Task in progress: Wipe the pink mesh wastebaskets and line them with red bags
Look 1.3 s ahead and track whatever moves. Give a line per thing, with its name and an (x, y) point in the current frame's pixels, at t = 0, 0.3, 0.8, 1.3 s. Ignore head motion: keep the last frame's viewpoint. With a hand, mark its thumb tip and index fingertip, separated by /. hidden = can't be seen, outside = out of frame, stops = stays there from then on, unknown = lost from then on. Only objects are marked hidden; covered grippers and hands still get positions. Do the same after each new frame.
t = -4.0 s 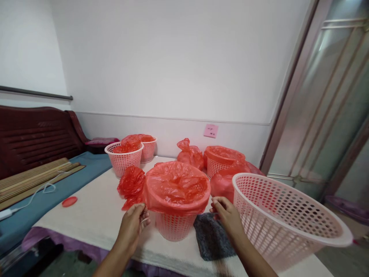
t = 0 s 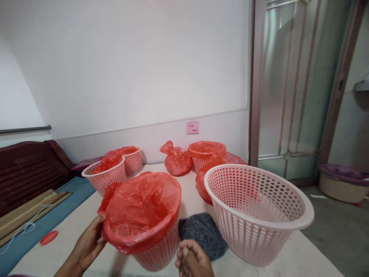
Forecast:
red plastic liner bag: (142, 208) (144, 208) (149, 202) (142, 204)
left hand: (110, 216)/(109, 217) (114, 213)/(112, 214) (119, 199)/(118, 208) (115, 230)/(119, 234)
right hand: (183, 245)/(180, 248) (180, 235)/(174, 231) (160, 225)/(153, 225) (158, 227)/(153, 226)

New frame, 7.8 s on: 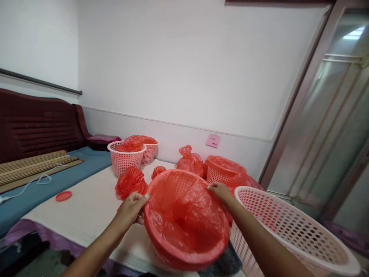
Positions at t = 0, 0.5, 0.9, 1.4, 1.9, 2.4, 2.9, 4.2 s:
coral pink mesh wastebasket: (186, 222) (179, 219) (180, 218) (181, 218) (180, 219) (179, 220) (179, 219) (187, 219)
red plastic liner bag: (186, 215) (182, 202) (185, 198) (186, 197) (184, 197) (180, 197) (180, 201) (185, 199)
left hand: (150, 193)/(144, 203) (151, 188)/(151, 190) (152, 184)/(152, 189) (160, 219)/(169, 211) (162, 214)/(158, 217) (155, 209)/(153, 216) (157, 212)/(154, 218) (156, 222)/(164, 207)
right hand: (207, 186)/(210, 191) (219, 184)/(218, 189) (181, 231)/(180, 223) (179, 231)/(186, 233) (184, 230)/(185, 229) (199, 201)/(195, 204) unknown

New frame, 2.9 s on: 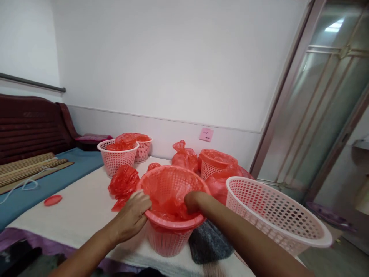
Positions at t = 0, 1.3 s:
coral pink mesh wastebasket: (172, 213) (180, 213)
left hand: (149, 209)/(147, 215) (149, 219)/(156, 203)

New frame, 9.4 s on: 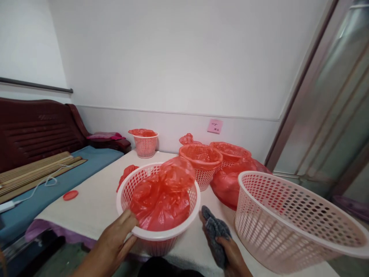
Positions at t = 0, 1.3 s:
dark gray cloth: (216, 233) (157, 252)
left hand: (137, 230)/(139, 231) (158, 247)/(162, 222)
right hand: (218, 236)/(215, 235) (175, 275)/(168, 249)

